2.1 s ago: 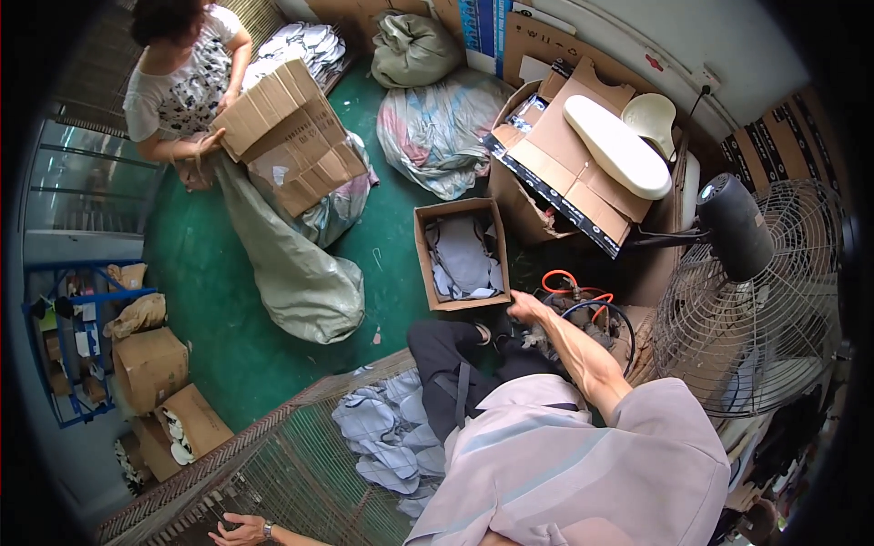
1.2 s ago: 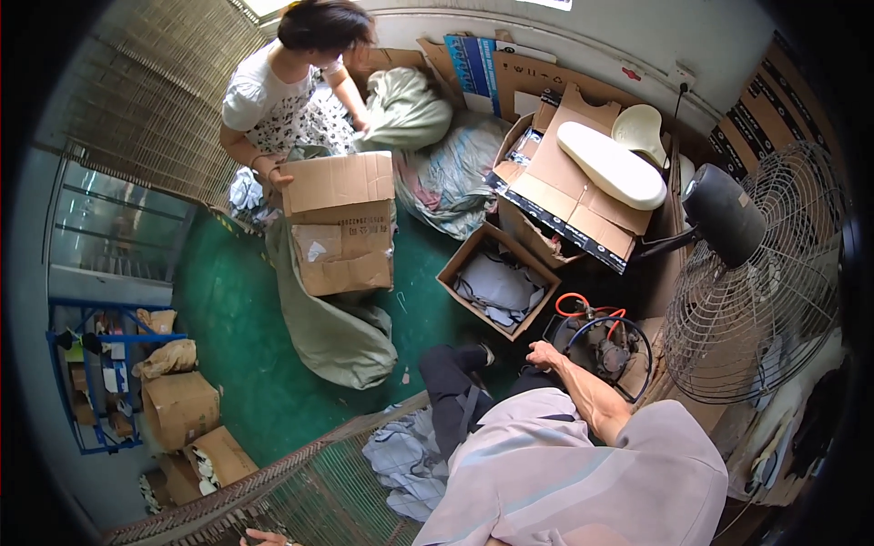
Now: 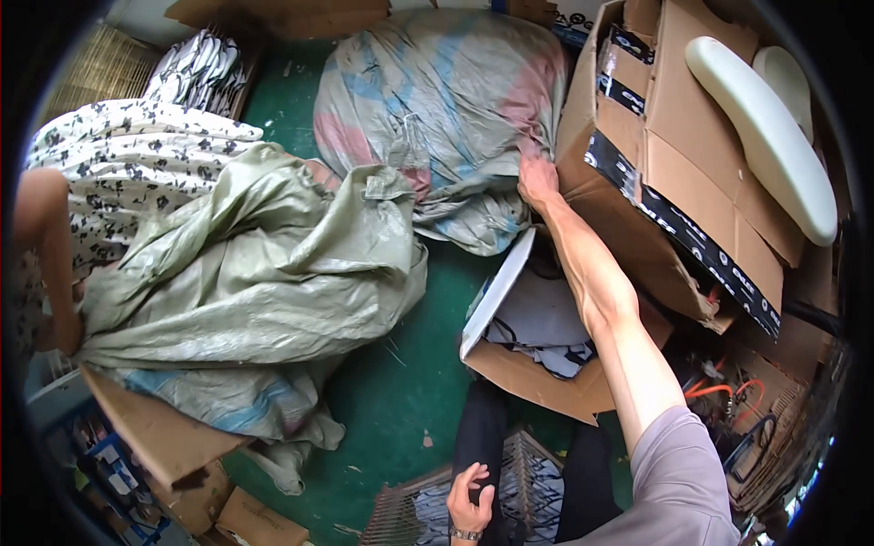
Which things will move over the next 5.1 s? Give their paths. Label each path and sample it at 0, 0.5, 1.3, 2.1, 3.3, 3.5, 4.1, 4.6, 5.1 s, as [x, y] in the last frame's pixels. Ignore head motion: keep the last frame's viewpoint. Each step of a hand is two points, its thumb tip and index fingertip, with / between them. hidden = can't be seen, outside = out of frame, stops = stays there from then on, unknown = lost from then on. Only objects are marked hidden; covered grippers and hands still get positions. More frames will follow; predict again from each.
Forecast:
woven sack with blue and pink stripes: [437, 126] [410, 54] [53, 230] outside stops
left hand: [491, 488]/[479, 469] [497, 494]/[491, 481] outside/[482, 538] outside [540, 520]/[535, 511] [556, 541]/[552, 532] [601, 532]/[597, 524] [602, 526]/[598, 519] outside/[584, 544]

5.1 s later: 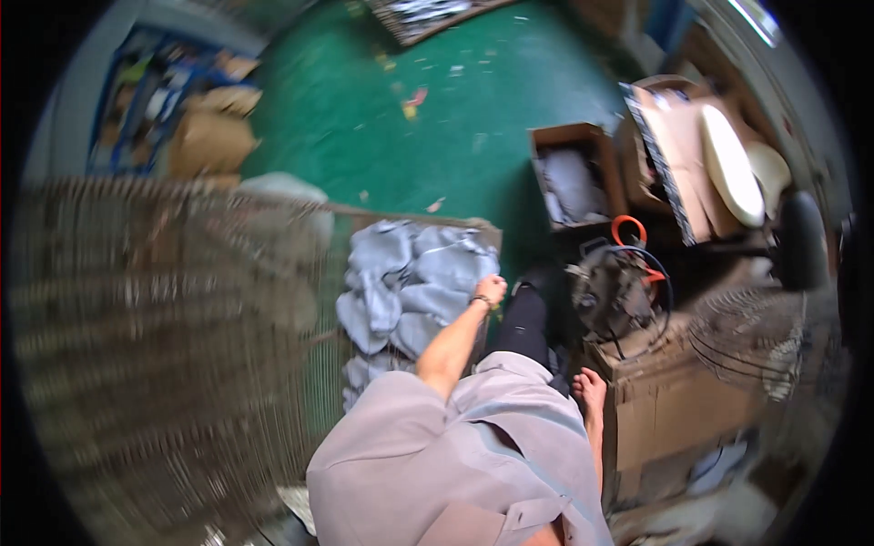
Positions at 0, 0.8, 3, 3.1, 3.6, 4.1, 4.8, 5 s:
left hand: [496, 281]/[497, 281] [226, 227]/[185, 241] unknown
right hand: [579, 371]/[578, 365] [574, 353]/[574, 347] [403, 180]/[392, 167] [423, 192]/[414, 180] [507, 200]/[510, 188] [543, 258]/[547, 257] [565, 328]/[568, 327] [566, 338]/[568, 337]

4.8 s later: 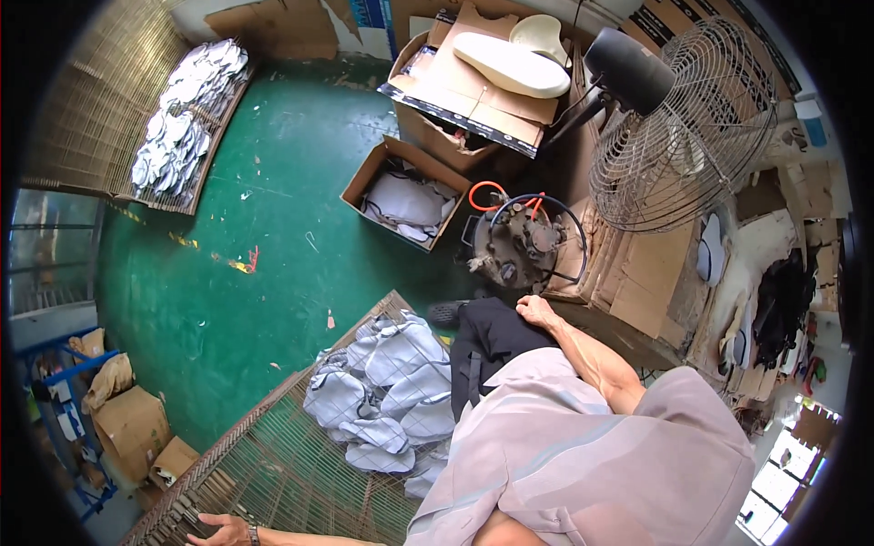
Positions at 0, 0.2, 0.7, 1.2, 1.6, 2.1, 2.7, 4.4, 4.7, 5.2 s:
metal spray gun with green collar: hidden hidden hidden hidden hidden hidden [742, 380] [739, 362] [747, 382] [760, 426]
left hand: [197, 512]/[187, 535] [195, 512]/[187, 532] [232, 494]/[214, 516] [495, 399]/[486, 398] [490, 356]/[484, 355] [474, 286]/[470, 297] [525, 339]/[526, 346] [615, 436]/[612, 436] [625, 423]/[620, 422] [630, 396]/[626, 394]
right hand: [520, 310]/[520, 305] [528, 314]/[528, 311] [563, 337]/[559, 333] [607, 376]/[604, 378] [608, 373]/[606, 373] [583, 347]/[579, 340] [626, 372]/[623, 368] [728, 363]/[729, 361] [739, 384]/[742, 380] [750, 430]/[759, 415]

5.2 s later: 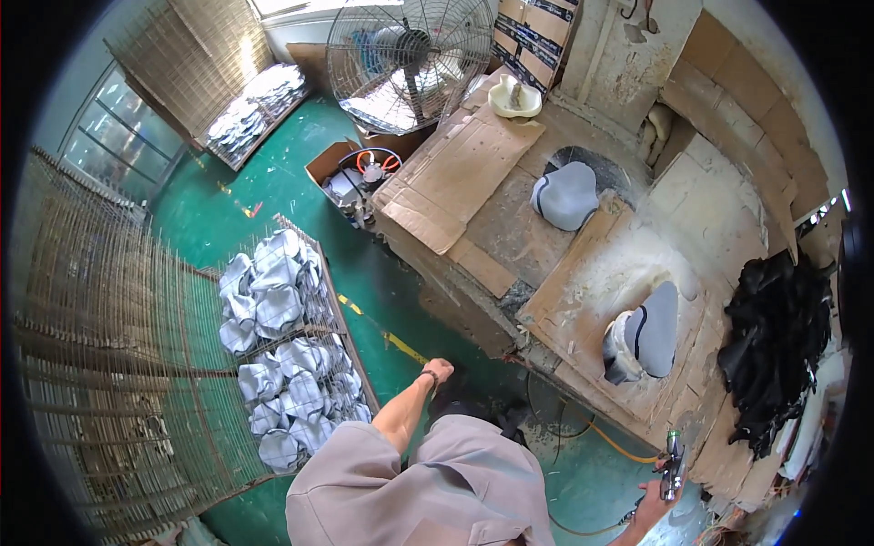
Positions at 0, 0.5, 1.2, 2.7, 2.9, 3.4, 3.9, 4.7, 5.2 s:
metal spray gun with green collar: [672, 467] [697, 499] [711, 522] [623, 505] [612, 519] outside outside [749, 512] [758, 473]
grey saddle cover with black trim: [655, 329] [655, 329] [655, 329] [655, 329] [655, 329] [655, 329] [662, 333] [663, 334] [674, 339]
left hand: [451, 368]/[451, 368] [441, 386]/[442, 388] [467, 366]/[465, 365] [428, 372]/[427, 373] [429, 373]/[428, 373] [467, 367]/[468, 365] [641, 339]/[647, 324] [625, 333]/[634, 320] [576, 332]/[577, 316]
right hand: [657, 484]/[682, 457] [660, 512]/[690, 484] [667, 540]/[696, 514] [595, 542]/[645, 502] outside/[633, 520] outside outside/[687, 543] [703, 535]/[723, 511] [708, 512]/[736, 476]

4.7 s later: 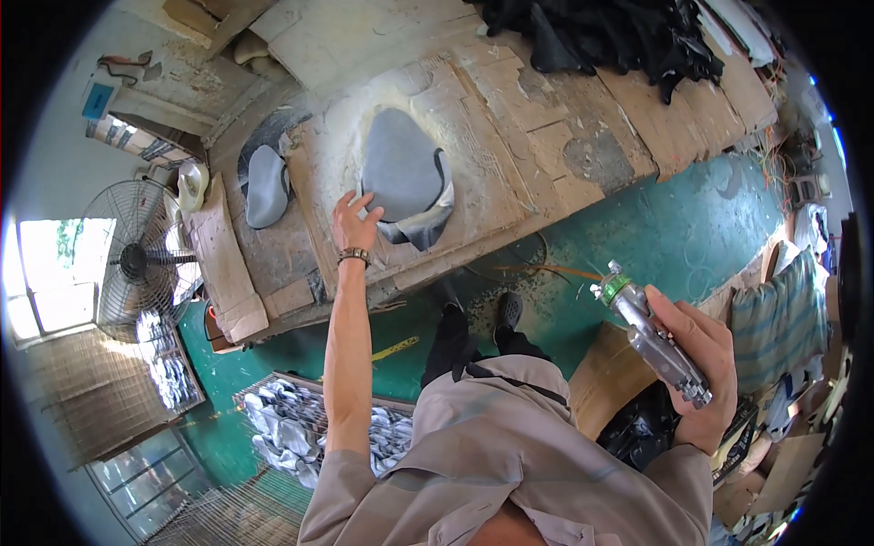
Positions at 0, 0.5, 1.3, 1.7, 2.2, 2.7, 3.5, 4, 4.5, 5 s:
metal spray gun with green collar: [653, 340] [535, 341] [613, 399] [634, 398] [650, 403] [634, 409] [446, 273] [380, 264] [387, 272] [413, 292]
grey saddle cover with black trim: [402, 165] [400, 163] [400, 163] [400, 163] [396, 171] [402, 159] [330, 230] [225, 255] [233, 214] [236, 213]
left hand: [380, 210]/[372, 194] [353, 263]/[344, 252] [407, 358]/[408, 356] [391, 313]/[389, 307] [384, 214]/[373, 198] [377, 200]/[373, 194] [294, 262]/[292, 254] [199, 245]/[198, 241] [224, 240]/[218, 230] [266, 238]/[255, 232]
right hand: [654, 357]/[655, 288] [561, 367]/[528, 273] [621, 425]/[615, 340] [630, 426]/[638, 355] [663, 434]/[669, 354] [642, 430]/[635, 376] [450, 294]/[437, 242] [382, 277]/[374, 238] [385, 287]/[385, 248] [416, 307]/[406, 253]

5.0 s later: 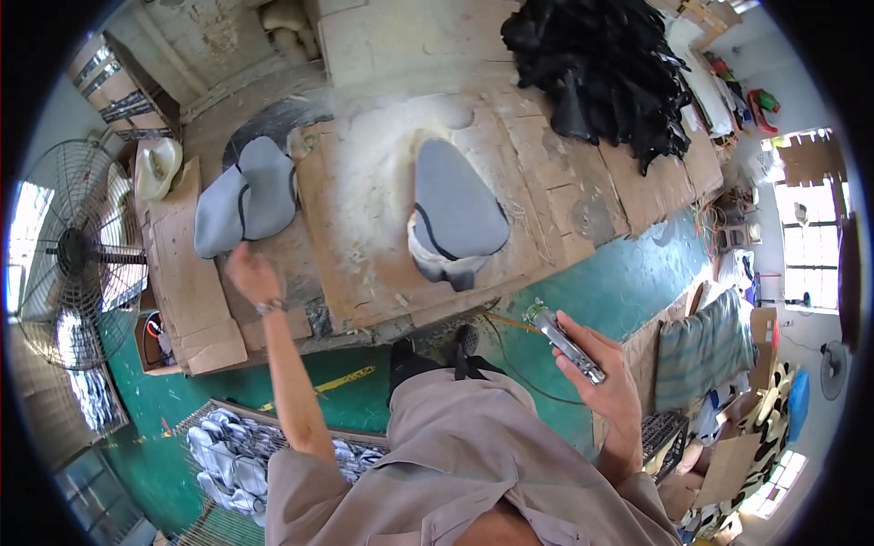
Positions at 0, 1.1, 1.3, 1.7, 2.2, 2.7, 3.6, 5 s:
metal spray gun with green collar: [569, 347] [672, 409] [657, 430] [589, 497] [558, 545] [619, 504] [681, 400] [691, 375]
grey saddle cover with black trim: [457, 199] [457, 199] [457, 199] [457, 199] [457, 199] [457, 199] [483, 214] [586, 253]
left hand: [260, 258]/[246, 248] [396, 410]/[393, 405] [386, 394]/[385, 389] [380, 403]/[381, 398] [377, 405]/[378, 400] [373, 341]/[369, 335] [414, 239]/[408, 221] [389, 402]/[387, 398]
right hand: [566, 359]/[567, 314] [668, 423]/[677, 380] [650, 442]/[668, 395] [590, 502]/[601, 467] [563, 543]/[568, 530] [619, 512]/[637, 478] [678, 413]/[689, 372] [689, 393]/[693, 352]

